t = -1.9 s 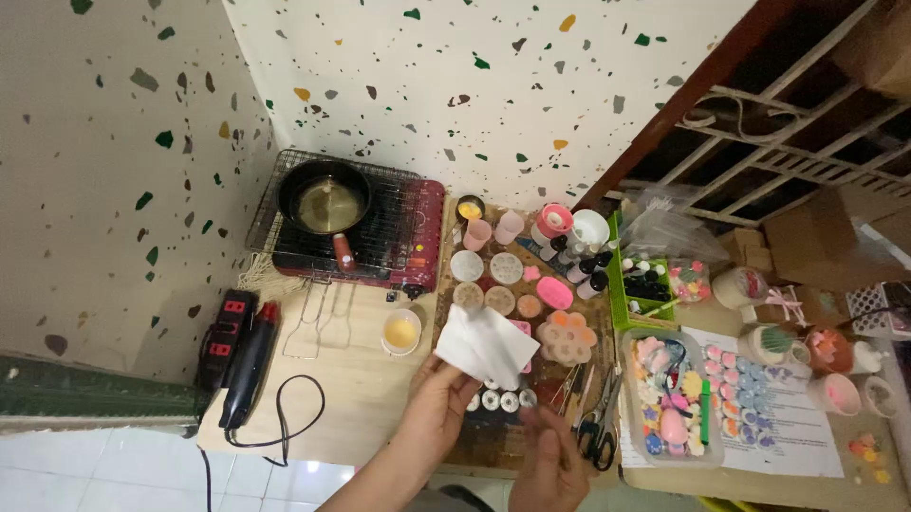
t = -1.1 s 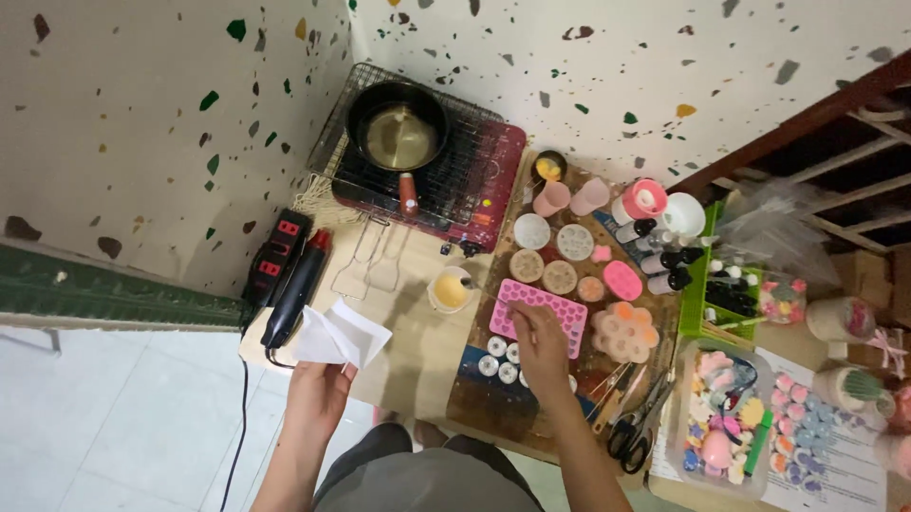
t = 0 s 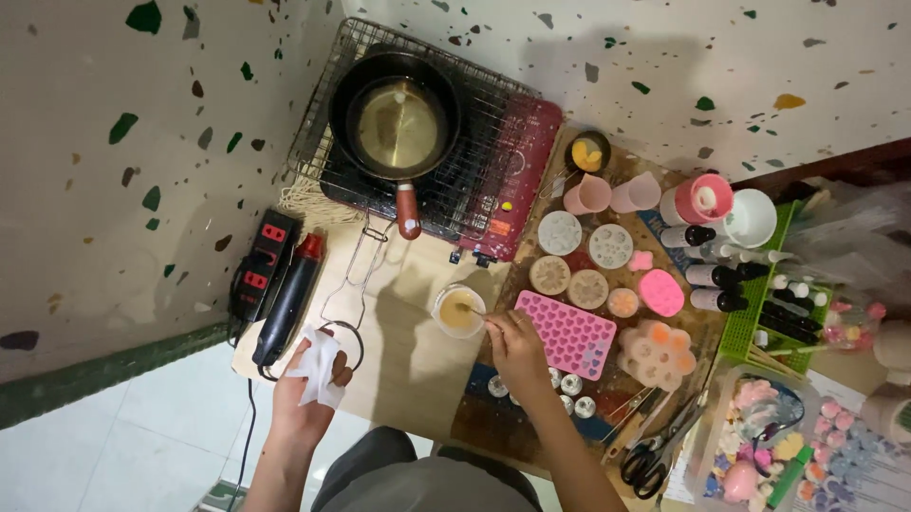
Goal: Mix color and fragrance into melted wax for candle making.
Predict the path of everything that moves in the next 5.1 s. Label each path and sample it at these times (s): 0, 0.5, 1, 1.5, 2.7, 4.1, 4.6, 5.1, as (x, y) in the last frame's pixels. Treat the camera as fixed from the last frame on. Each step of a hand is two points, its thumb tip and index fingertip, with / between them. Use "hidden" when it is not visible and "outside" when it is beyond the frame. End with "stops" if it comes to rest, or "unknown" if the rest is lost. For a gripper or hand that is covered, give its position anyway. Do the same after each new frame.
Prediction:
long metal spoon: (480, 314) (479, 314) (478, 313) (478, 313) (473, 321) (477, 312) (468, 309) (463, 305)
left hand: (307, 340)/(322, 342) (320, 348)/(333, 337) (317, 347)/(335, 338) (323, 350)/(339, 337) (319, 349)/(337, 340) (318, 356)/(335, 343) (317, 353)/(337, 344) (317, 362)/(328, 347)
right hand: (488, 324)/(488, 315) (490, 319)/(489, 314) (493, 312)/(489, 309) (506, 315)/(501, 312) (490, 327)/(488, 322) (486, 330)/(486, 321) (475, 326)/(471, 313) (469, 317)/(464, 310)

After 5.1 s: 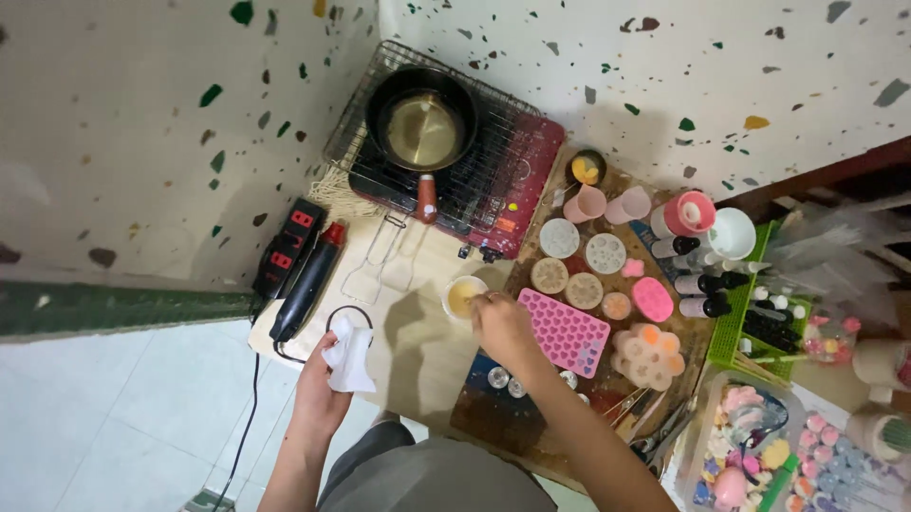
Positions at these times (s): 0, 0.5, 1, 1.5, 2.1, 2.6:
white paper tissue: (349, 354) (340, 358) (335, 355) (331, 382) (436, 339) (436, 339)
left hand: (333, 342)/(344, 330) (317, 357)/(321, 349) (309, 353)/(315, 343) (316, 359)/(328, 354) (459, 332)/(438, 266) (468, 316)/(459, 269)
right hand: (476, 309)/(472, 304) (468, 294)/(471, 296) (467, 296)/(467, 293) (459, 289)/(460, 285) (460, 289)/(458, 285) (476, 306)/(465, 287)

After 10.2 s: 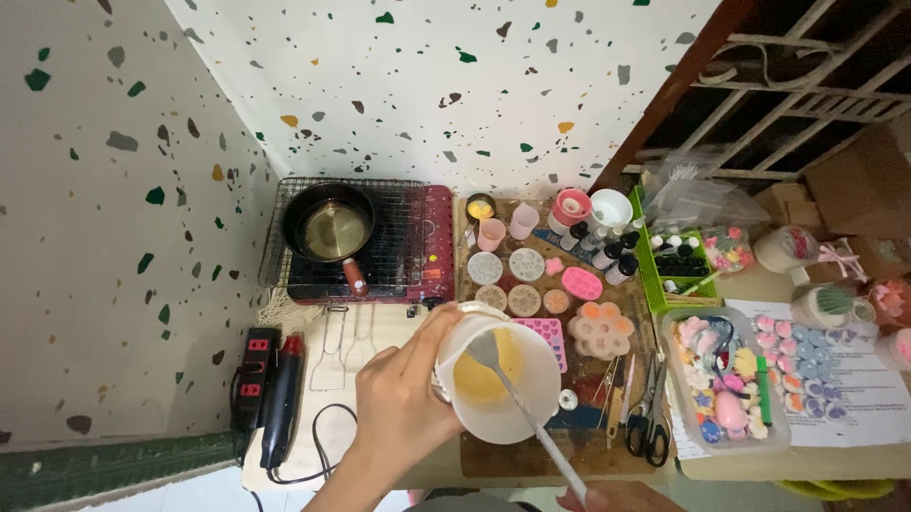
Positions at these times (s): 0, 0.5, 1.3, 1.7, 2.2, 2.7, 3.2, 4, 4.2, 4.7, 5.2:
white paper tissue: hidden hidden hidden hidden hidden hidden hidden hidden (436, 408) (420, 432) (404, 456)
long metal spoon: (530, 415) (531, 408) (531, 374) (525, 379) (527, 384) (526, 380) (554, 361) (597, 392) (599, 390) (599, 388) (591, 386)
small plastic cup of yellow wax: (497, 380) (498, 374) (488, 367) (485, 362) (485, 361) (480, 359) (471, 355) (426, 374) (426, 360) stops
left hand: (483, 385)/(453, 311) (489, 402)/(456, 315) (494, 416)/(460, 324) (492, 413)/(458, 324) (491, 414)/(453, 319) (490, 410)/(452, 320) (484, 403)/(452, 314) (443, 398)/(412, 366) (443, 383)/(412, 353) (447, 380)/(409, 354) (379, 422)/(398, 421)
right hand: (605, 487)/(605, 465) outside/(608, 496) (539, 373)/(551, 363) (535, 384)/(548, 374) (532, 404)/(549, 390) (548, 401)/(556, 391) (639, 355)/(618, 363) (685, 412)/(661, 405) (689, 407)/(667, 402) (693, 400)/(671, 401) (675, 392)/(656, 392)

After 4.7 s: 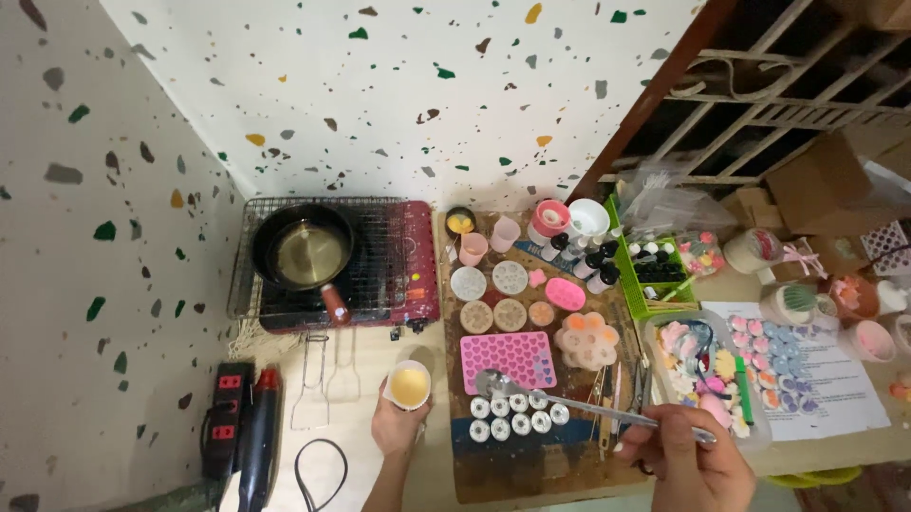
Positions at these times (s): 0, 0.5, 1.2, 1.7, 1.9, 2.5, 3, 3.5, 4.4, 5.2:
white paper tissue: (405, 457) (389, 483) (446, 431) (408, 430) (399, 432) (413, 429) (384, 456) (380, 500) (377, 502) (380, 495)
long metal spoon: (587, 407) (579, 405) (580, 410) (526, 436) (504, 449) (481, 449) (466, 449) (444, 384) (432, 388) (417, 397)
left hand: (431, 400)/(391, 376) (362, 449)/(381, 446) (426, 435)/(432, 391) (387, 445)/(396, 394) (386, 440)/(389, 392) (385, 424)/(379, 407) (375, 447)/(354, 429) (360, 484)/(362, 480) (359, 490)/(357, 479) (364, 480)/(365, 470)
right hand: (678, 415)/(657, 416) (660, 407)/(642, 408) (660, 396)/(643, 398) (591, 434)/(581, 434) (550, 451)/(544, 446) (526, 459)/(522, 454) (506, 459)/(505, 458) (468, 397)/(462, 387) (445, 385)/(447, 384) (433, 419)/(420, 403)

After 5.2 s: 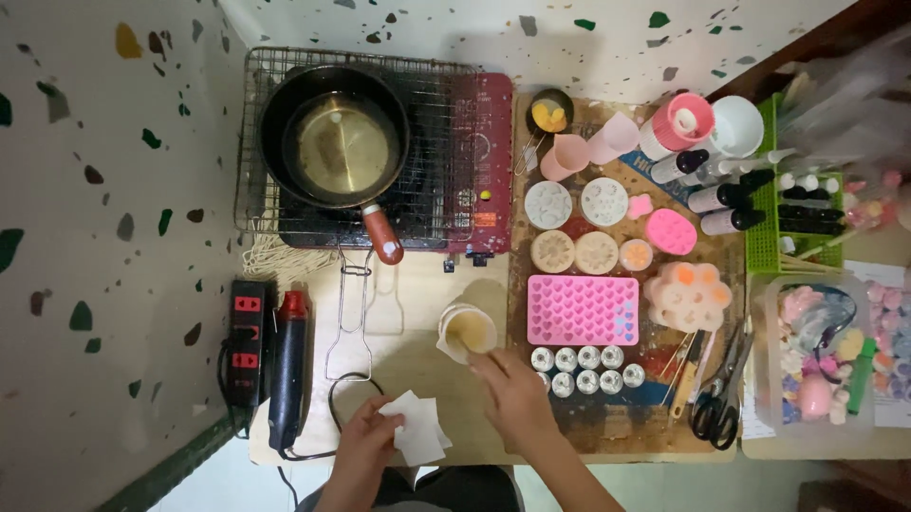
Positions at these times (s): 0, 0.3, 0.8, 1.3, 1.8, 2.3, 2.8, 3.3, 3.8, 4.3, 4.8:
white paper tissue: (416, 427) (415, 418) (411, 413) (402, 401) (403, 396) (406, 392) (411, 395) (410, 395) stops
long metal spoon: (471, 348) (480, 342) (471, 327) (467, 321) hidden hidden hidden hidden hidden hidden hidden
left hand: (400, 417)/(400, 401) (398, 410)/(399, 395) (390, 406)/(394, 392) (380, 395)/(383, 381) (382, 391)/(381, 373) (385, 389)/(386, 373) (392, 391)/(392, 376) (391, 391)/(391, 375) stops
right hand: (488, 377)/(475, 358) (484, 362)/(474, 341) (484, 338)/(474, 330) (477, 333)/(471, 325) (470, 325)/(468, 319) (468, 323)/(468, 317) (473, 324)/(462, 315) (469, 323)/(467, 317) stops

